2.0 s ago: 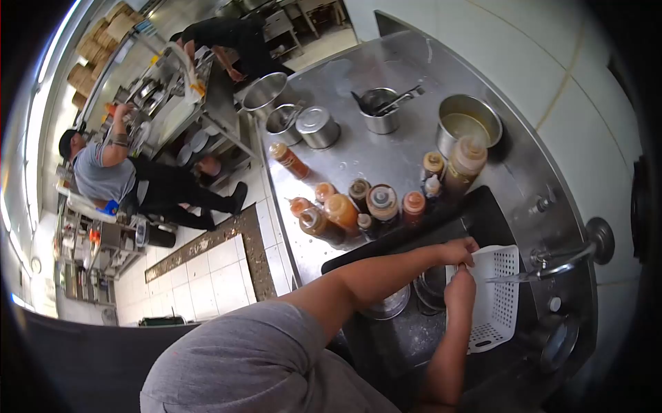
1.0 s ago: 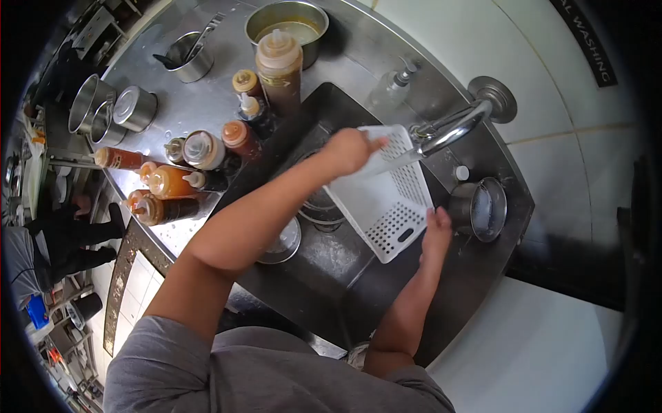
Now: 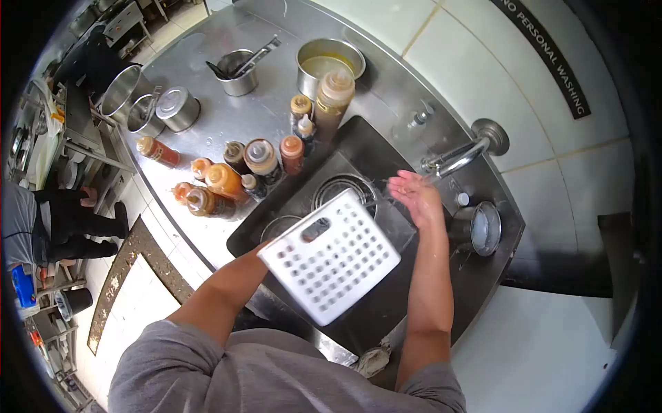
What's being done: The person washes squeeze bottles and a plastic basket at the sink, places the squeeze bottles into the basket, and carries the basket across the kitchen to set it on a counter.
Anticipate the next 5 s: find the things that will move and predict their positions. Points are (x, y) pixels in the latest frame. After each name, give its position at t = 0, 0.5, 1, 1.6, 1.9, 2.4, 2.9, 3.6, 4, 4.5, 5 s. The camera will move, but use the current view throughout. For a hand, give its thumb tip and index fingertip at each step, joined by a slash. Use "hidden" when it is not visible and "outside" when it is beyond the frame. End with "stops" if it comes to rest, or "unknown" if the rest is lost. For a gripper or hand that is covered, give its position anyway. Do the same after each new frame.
white perforated plastic basket: (331, 256) (332, 268) (221, 129) (97, 232) (124, 224) (136, 222) (133, 221) (152, 190) stops
large tan sauce squeeze bottle: (332, 103) (356, 115) (416, 182) (409, 187) (384, 210) (122, 180) (157, 142) stops
dark red sauce bottle with yellow label: (159, 152) (159, 152) (159, 152) (159, 152) (159, 152) (159, 152) (202, 164) (347, 209) (387, 181) (409, 178) (183, 125)
left hand: (325, 250)/(323, 258) (292, 249)/(294, 247) (98, 206)/(111, 202) (71, 274)/(80, 273) (83, 260)/(92, 269) (90, 262)/(106, 259) (92, 259)/(101, 258) (109, 237)/(120, 234) (123, 265)/(129, 262) (103, 247)/(104, 242) (132, 238)/(133, 247)
right hand: (408, 175)/(400, 172) (336, 121)/(366, 100) (397, 191)/(424, 172) (416, 198)/(447, 193) (377, 221)/(431, 196) (81, 210)/(87, 158) (139, 161)/(131, 136) (359, 192)/(392, 180) (400, 174)/(414, 170) (420, 173)/(433, 177) (155, 146)/(170, 123)

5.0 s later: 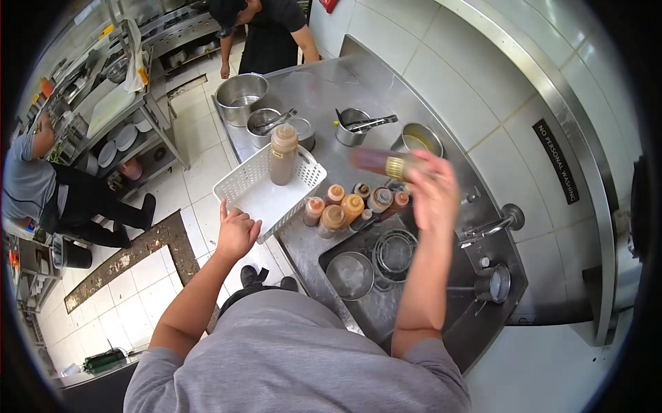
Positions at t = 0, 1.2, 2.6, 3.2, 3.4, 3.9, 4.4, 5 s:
dark red sauce bottle with yellow label: (388, 164) (268, 170) stops
red sauce squeeze bottle: (397, 202) (396, 198) (454, 233) (449, 196) (366, 158) (287, 178) stops
dark sauce bottle with white nozzle: hidden hidden hidden (446, 180) (350, 145) (325, 164) (308, 177) (308, 177)
wide dark sauce bottle with clear cap: (380, 200) (380, 200) (380, 200) (380, 200) (380, 200) (380, 200) (382, 195) (372, 168)
right hand: (410, 175)/(422, 169) (385, 213)/(394, 189) (469, 233)/(470, 240) (449, 192)/(472, 185) (374, 150)/(386, 139) (301, 173)/(308, 153) (382, 208)/(387, 193) (361, 177)/(384, 168)

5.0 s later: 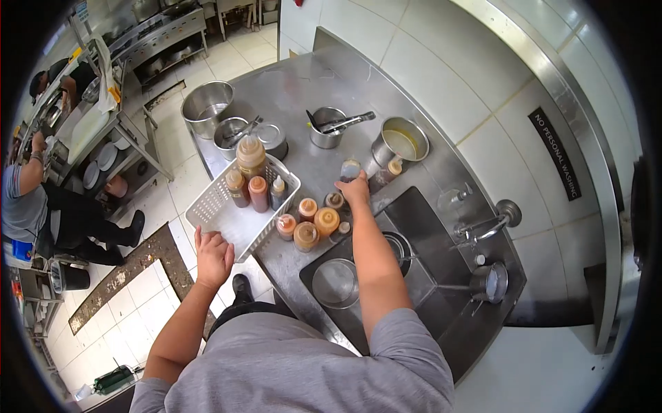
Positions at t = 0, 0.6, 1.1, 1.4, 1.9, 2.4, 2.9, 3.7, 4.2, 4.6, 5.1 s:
wide dark sauce bottle with clear cap: (351, 172) (430, 245) (442, 246) (447, 238) (261, 184) (222, 200) stops
dark sauce bottle with yellow cap: (386, 174) (386, 174) (386, 174) (386, 174) (386, 174) (405, 208) (448, 240) (250, 203) stops
slim dark sauce bottle with white cap: (342, 229) (342, 229) (342, 229) (342, 229) (342, 229) (342, 229) (342, 229) hidden hidden (402, 241) (450, 237)
red sauce bottle with orange-stained cap: (287, 226) (287, 226) (287, 226) (287, 226) (287, 226) (287, 226) (287, 226) (287, 226) (287, 226) (285, 228) (306, 284)
left hand: (232, 247)/(228, 249) (233, 246)/(230, 249) (233, 246)/(230, 249) (234, 247)/(229, 248) (263, 208)/(256, 164) (228, 200)/(219, 176) (286, 224)/(292, 208) (189, 212)/(190, 198) (248, 286)/(260, 269) (290, 245)/(274, 220) (320, 297)/(320, 278)
right hand: (338, 183)/(364, 171) (448, 230)/(443, 229) (438, 245)/(459, 234) (457, 241)/(467, 251) (307, 195)/(330, 146) (409, 206)/(422, 207) (459, 239)/(466, 240) (243, 201)/(256, 187) (338, 233)/(355, 211) (396, 238)/(409, 234) (467, 244)/(465, 241)

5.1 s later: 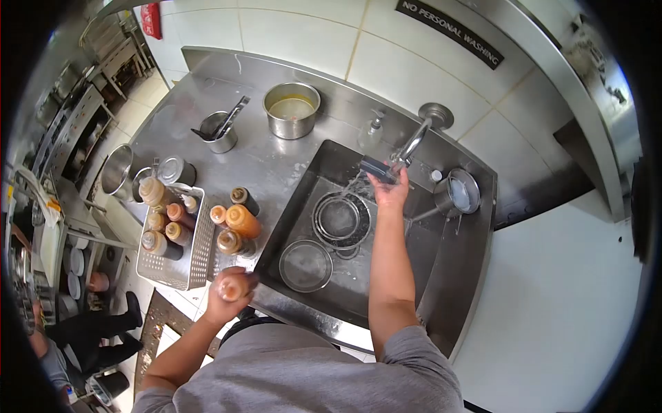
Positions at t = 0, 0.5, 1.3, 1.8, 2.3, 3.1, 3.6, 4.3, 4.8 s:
slim dark sauce bottle with white cap: (380, 170) (421, 224) (400, 194) (228, 197) (185, 230) (189, 223) stops
red sauce bottle with orange-stained cap: (235, 286) (379, 189) (353, 164) (132, 252) (149, 251) (171, 250) stops
brown sauce squeeze bottle: (234, 244) (234, 244) (234, 244) (234, 244) (280, 233) (351, 215) (378, 169) (410, 202) (371, 195)
red sauce bottle with orange-stained cap: (219, 216) (219, 216) (219, 216) (219, 216) (217, 223) (214, 235) (332, 213) (380, 180) (237, 212)
left hand: (256, 293)/(246, 275) (385, 164)/(389, 181) (359, 159)/(348, 139) (131, 266)/(120, 235) (161, 263)/(153, 245) (224, 241)/(211, 224) (337, 184)/(335, 182) (388, 173)/(390, 162) (223, 211)/(219, 194)
right hand: (399, 168)/(397, 166) (438, 207)/(436, 211) (414, 183)/(417, 184) (205, 205)/(216, 187) (175, 240)/(167, 223) (347, 205)/(369, 195) (412, 170)/(417, 172) (434, 194)/(436, 197) (381, 167)/(381, 172)

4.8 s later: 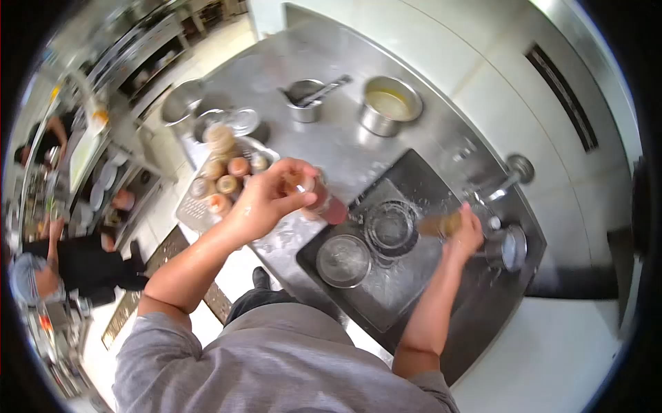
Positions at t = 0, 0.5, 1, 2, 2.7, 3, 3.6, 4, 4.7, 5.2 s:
brown sauce squeeze bottle: (443, 224) (228, 211) (209, 224) stops
red sauce bottle with orange-stained cap: (319, 199) (241, 206) (189, 210) (183, 203) stops
orange sauce squeeze bottle: (307, 200) (307, 200) (307, 200) (462, 208) (499, 254) (485, 242) (319, 208) (225, 201) stops
dark sauce bottle with olive cap: (316, 179) (316, 179) (316, 179) (368, 180) (459, 212) (454, 218) (177, 221) (161, 222) (188, 213) (188, 213)
left hand: (312, 198)/(312, 177) (183, 223)/(180, 205) (169, 224)/(161, 202) (377, 197)/(368, 175) (468, 216)/(468, 201) (461, 214)/(464, 200) (188, 241)/(181, 205) (162, 234)/(158, 212) (182, 230)/(190, 235) (178, 209)/(182, 217)
right hand: (466, 204)/(463, 208) (238, 179)/(240, 177) (200, 214)/(211, 205) (493, 217)/(485, 208) (519, 261)/(519, 259) (505, 246)/(507, 250) (344, 215)/(366, 182) (205, 208)/(217, 189) (248, 261)/(247, 248) (257, 226)/(264, 205)

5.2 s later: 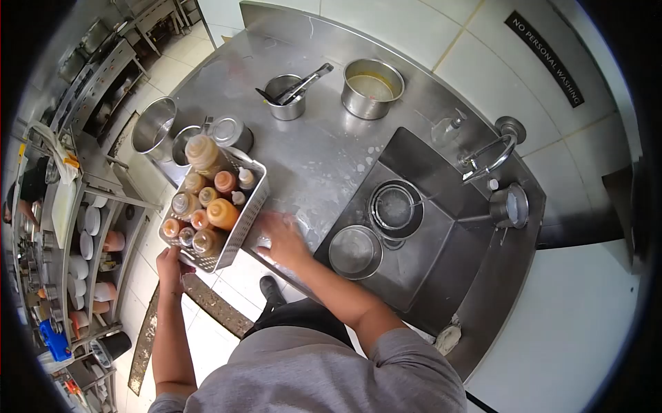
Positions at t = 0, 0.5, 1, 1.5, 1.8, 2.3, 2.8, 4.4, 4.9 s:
white perforated plastic basket: (215, 210) (212, 211) (214, 209) (224, 208) (237, 210) (341, 178) (462, 184) hidden (137, 285)
left hand: (177, 242)/(184, 249) (174, 245)/(182, 247) (176, 245)/(180, 252) (187, 257)/(184, 251) (189, 269)/(179, 256) (252, 309)/(251, 256) (476, 304)/(485, 247) unknown
right hand: (265, 240)/(268, 216) (450, 183)/(439, 182) (468, 173)/(467, 171) (284, 159)/(287, 155) (257, 197)/(254, 188) (382, 238)/(365, 222) (465, 248)/(454, 234) unknown

